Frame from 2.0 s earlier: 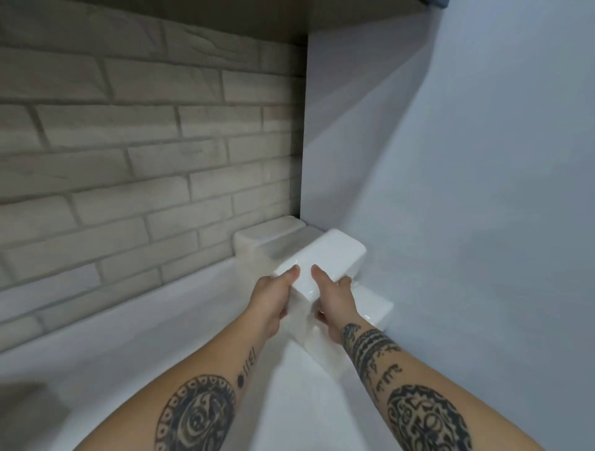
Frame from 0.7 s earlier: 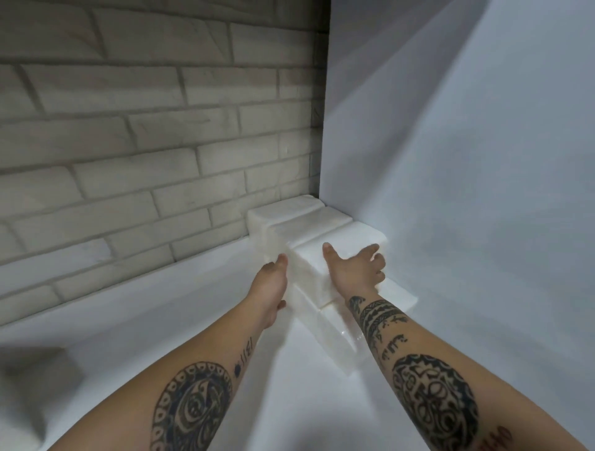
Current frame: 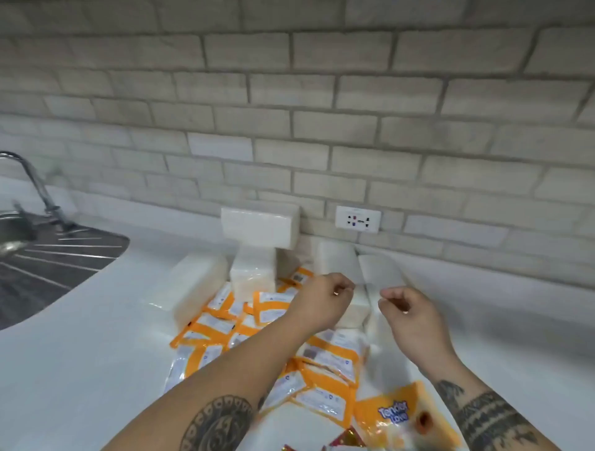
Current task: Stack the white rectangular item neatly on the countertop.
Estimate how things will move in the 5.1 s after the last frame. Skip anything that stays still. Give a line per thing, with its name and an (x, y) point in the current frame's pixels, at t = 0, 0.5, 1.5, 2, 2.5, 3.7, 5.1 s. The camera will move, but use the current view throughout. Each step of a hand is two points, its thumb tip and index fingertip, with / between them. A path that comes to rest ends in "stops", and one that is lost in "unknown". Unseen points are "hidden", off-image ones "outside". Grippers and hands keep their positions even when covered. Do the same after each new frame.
white wrapped tissue pack: (188, 288) (188, 288) (326, 250) (586, 332) outside outside hidden
left hand: (350, 291)/(354, 291) (192, 306)/(175, 277) (293, 253)/(297, 235) (572, 342)/(577, 320) outside outside (333, 283)/(338, 277)
right hand: (381, 305)/(379, 300) (193, 294)/(190, 288) (302, 226)/(356, 234) outside outside outside (355, 294)/(394, 287)

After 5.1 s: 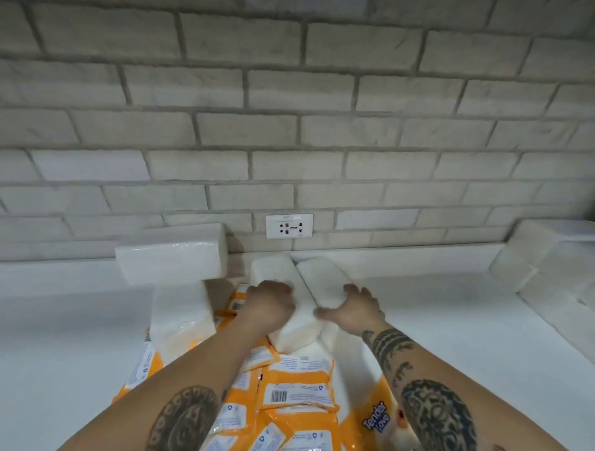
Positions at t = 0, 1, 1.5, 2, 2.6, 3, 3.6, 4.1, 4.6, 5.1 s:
white wrapped tissue pack: (330, 293) (421, 268) (547, 285) outside (583, 213) (571, 209) (572, 208) (566, 205) stops
left hand: (290, 305)/(291, 295) (423, 266)/(410, 258) (551, 262)/(553, 274) outside (589, 189)/(549, 209) (582, 190)/(536, 204) (577, 191)/(557, 208) (473, 223)/(475, 230) (258, 289)/(259, 302) (254, 301)/(258, 306)
right hand: (314, 310)/(346, 288) (451, 295)/(467, 278) (577, 277)/(578, 277) outside outside outside outside (515, 215)/(514, 210) (283, 287)/(297, 273) (284, 314)/(311, 278)

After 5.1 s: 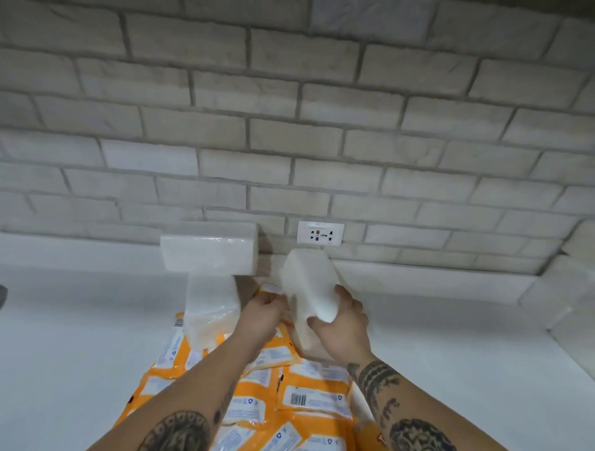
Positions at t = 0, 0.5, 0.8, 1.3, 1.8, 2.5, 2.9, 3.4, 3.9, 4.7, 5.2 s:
white wrapped tissue pack: (311, 296) (384, 266) (472, 294) outside outside outside outside outside stops
white wrapped tissue pack: (212, 309) (212, 309) (212, 309) (212, 309) (212, 309) (212, 309) (212, 309) (212, 309) (212, 309) (216, 295) (241, 294)
left hand: (284, 300)/(287, 306) (397, 265)/(368, 249) (498, 296)/(481, 277) outside outside outside outside outside (466, 264)/(474, 270) (249, 311)/(215, 296) (252, 278)/(233, 273)
right hand: (311, 317)/(339, 286) (418, 288)/(441, 267) (499, 294)/(509, 287) outside outside outside outside outside (499, 284)/(488, 280) (259, 377)/(266, 350) (290, 326)/(295, 312)

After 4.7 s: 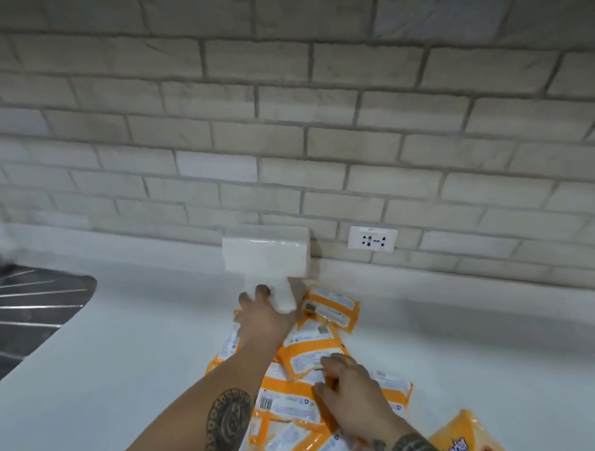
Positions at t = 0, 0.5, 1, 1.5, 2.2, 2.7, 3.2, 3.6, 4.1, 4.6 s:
white wrapped tissue pack: (271, 296) (299, 296) (372, 298) (537, 323) outside outside outside outside outside outside
left hand: (304, 313)/(271, 297) (312, 281)/(291, 275) (403, 257)/(373, 263) (573, 277)/(540, 281) outside outside outside outside outside (516, 323)/(515, 331)
right hand: (315, 378)/(320, 353) (347, 330)/(350, 317) (370, 334)/(418, 268) (561, 309)/(547, 302) outside outside outside outside outside (579, 349)/(574, 338)

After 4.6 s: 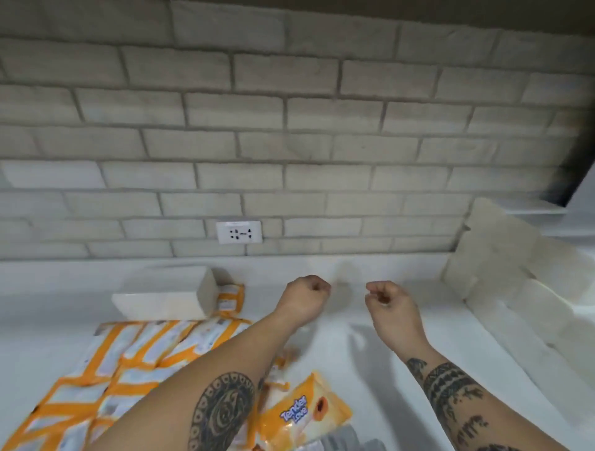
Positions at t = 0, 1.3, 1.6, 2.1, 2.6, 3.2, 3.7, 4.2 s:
white wrapped tissue pack: (167, 294) (160, 279) (184, 264) (315, 241) (553, 260) outside outside outside
left hand: (328, 287)/(331, 294) (124, 268)/(127, 275) (155, 249)/(146, 250) (276, 224)/(274, 224) (512, 236)/(483, 253) outside outside/(584, 277) outside/(582, 279)
right hand: (370, 299)/(366, 291) (188, 278)/(204, 277) (237, 244)/(233, 268) (359, 234)/(408, 235) (583, 257)/outside outside outside outside

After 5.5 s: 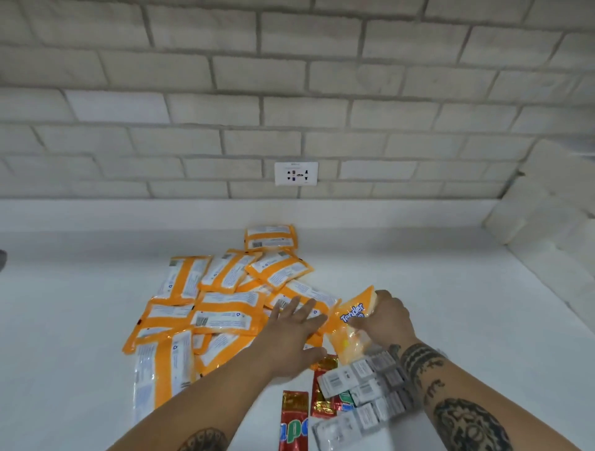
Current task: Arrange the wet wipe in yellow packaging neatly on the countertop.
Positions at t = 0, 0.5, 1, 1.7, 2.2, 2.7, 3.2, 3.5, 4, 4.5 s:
yellow wet wipe packet: (351, 322) (401, 266) (467, 239) (441, 273) (433, 254) (416, 235) stops
yellow wet wipe packet: (163, 374) (163, 374) (163, 374) (163, 374) (163, 374) (163, 374) (163, 374) (163, 374) (163, 374) (155, 384)
left hand: (324, 348)/(324, 310) (378, 252)/(385, 260) (441, 213)/(441, 236) (426, 268)/(412, 262) (443, 266)/(435, 258) (424, 244)/(417, 240) (421, 247)/(406, 232) (377, 260)/(376, 257) (231, 291)/(237, 285) (160, 379)/(155, 332)
right hand: (346, 320)/(374, 304) (433, 248)/(425, 259) (530, 218)/(503, 245) (471, 273)/(476, 261) (452, 271)/(445, 254) (429, 249)/(427, 236) (434, 254)/(438, 232) (412, 276)/(407, 265) (274, 294)/(266, 289) (158, 362)/(160, 321)

